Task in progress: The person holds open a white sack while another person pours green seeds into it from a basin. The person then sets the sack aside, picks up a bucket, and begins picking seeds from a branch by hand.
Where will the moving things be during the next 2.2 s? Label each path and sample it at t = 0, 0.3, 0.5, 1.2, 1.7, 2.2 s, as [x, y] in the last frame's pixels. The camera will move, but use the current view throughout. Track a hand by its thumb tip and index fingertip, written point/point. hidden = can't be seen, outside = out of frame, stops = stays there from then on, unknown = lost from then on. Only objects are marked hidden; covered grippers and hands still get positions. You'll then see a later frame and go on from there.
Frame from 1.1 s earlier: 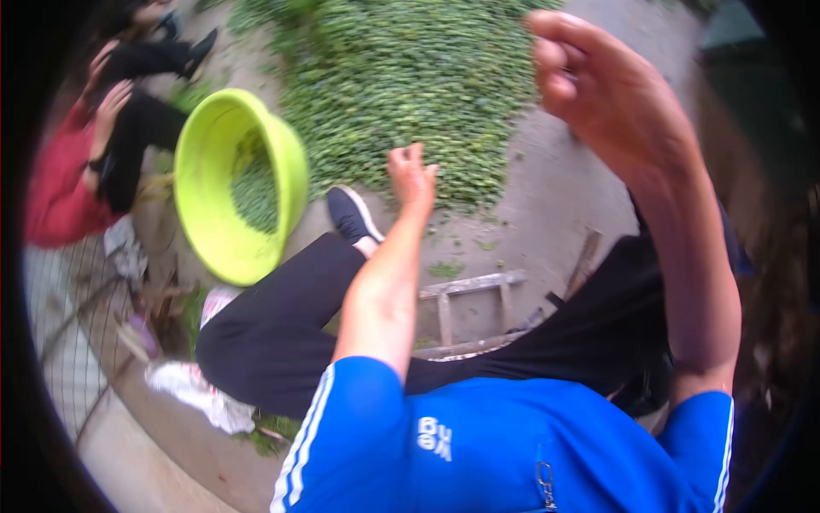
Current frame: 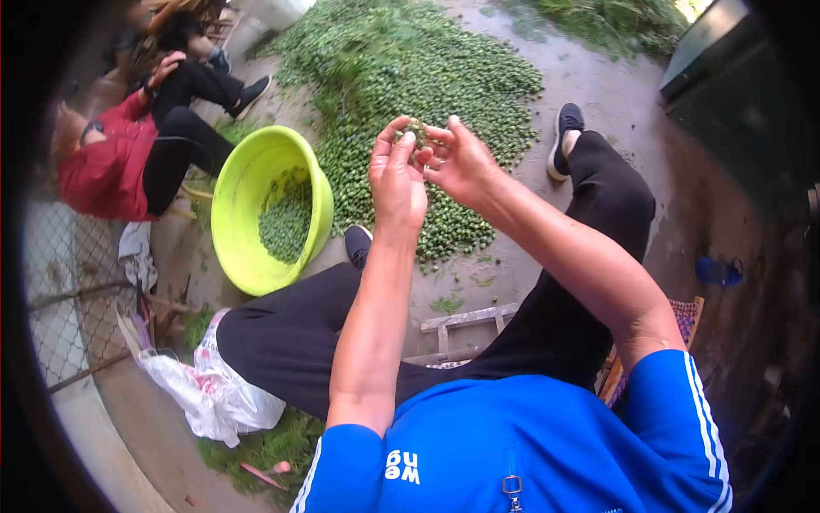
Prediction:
handful of green seeds: [414, 132] [443, 124] [454, 113] [464, 119] [461, 128] [448, 141]
left hand: [412, 138]/[408, 122] [405, 112]/[409, 84] [392, 114]/[399, 88] [447, 124]/[443, 109] [440, 131]/[440, 123] [420, 128]/[417, 123]
right hand: [453, 119]/[427, 130] [458, 103]/[438, 99] [473, 92]/[445, 83] [477, 96]/[451, 88] [470, 101]/[445, 98] [441, 115]/[434, 121]

